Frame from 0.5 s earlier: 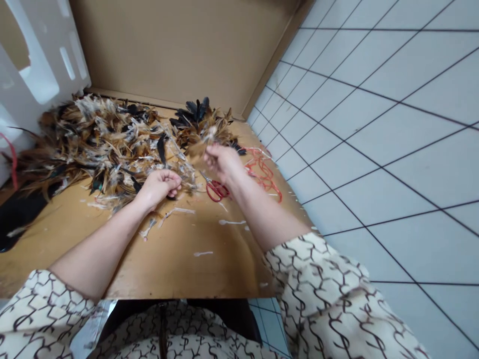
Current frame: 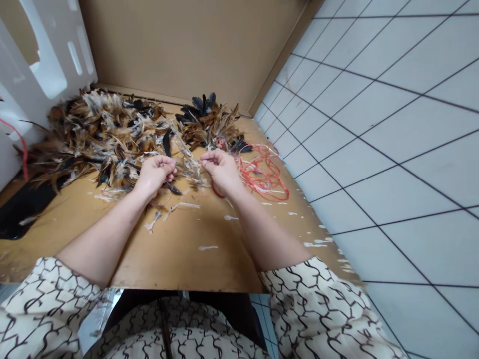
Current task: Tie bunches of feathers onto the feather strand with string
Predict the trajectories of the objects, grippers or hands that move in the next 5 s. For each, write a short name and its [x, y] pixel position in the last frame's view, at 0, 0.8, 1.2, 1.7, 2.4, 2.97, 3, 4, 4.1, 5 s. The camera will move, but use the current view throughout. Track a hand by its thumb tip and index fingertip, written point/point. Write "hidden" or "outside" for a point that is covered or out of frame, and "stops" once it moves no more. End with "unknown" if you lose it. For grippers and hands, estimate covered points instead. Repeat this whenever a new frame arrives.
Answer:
small bunch of tan and cream feathers: hidden [199, 181] [200, 181] [201, 176] [203, 177] [200, 178] [200, 178] [197, 177] [198, 177] [198, 171]
left hand: [177, 165]/[175, 164] [181, 170]/[179, 169] [186, 176]/[185, 171] [193, 182]/[192, 176] [200, 179]/[195, 185] [196, 182]/[194, 184] [196, 182]/[194, 184] [195, 179]/[191, 183] [194, 179]/[191, 182] [191, 172]/[189, 173]
right hand: [201, 162]/[200, 159] [203, 185]/[198, 185] [201, 178]/[207, 179] [201, 180]/[202, 179] [200, 180]/[202, 180] [196, 184]/[198, 178] [196, 184]/[197, 178] [194, 183]/[199, 181] [194, 182]/[199, 181] [194, 182]/[199, 185]

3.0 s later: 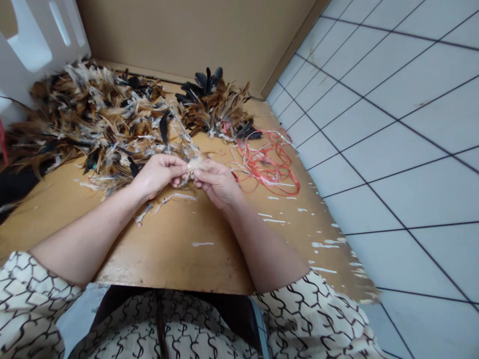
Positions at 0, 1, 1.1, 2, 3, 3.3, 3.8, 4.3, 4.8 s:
small bunch of tan and cream feathers: [196, 166] [194, 164] [194, 164] [194, 157] [187, 153] [189, 151] [198, 160] [195, 161] [193, 161]
left hand: [192, 170]/[189, 172] [191, 167]/[186, 171] [190, 167]/[186, 170] [186, 158]/[183, 160] [175, 156]/[175, 162] [184, 155]/[179, 160] [195, 169]/[190, 173] [185, 168]/[181, 175] [192, 168]/[185, 175]
right hand: [191, 172]/[193, 165] [189, 170]/[196, 169] [189, 170]/[195, 169] [188, 169]/[195, 174] [192, 164]/[202, 171] [191, 164]/[203, 169] [189, 164]/[193, 167] [192, 159]/[200, 165] [188, 163]/[198, 171]

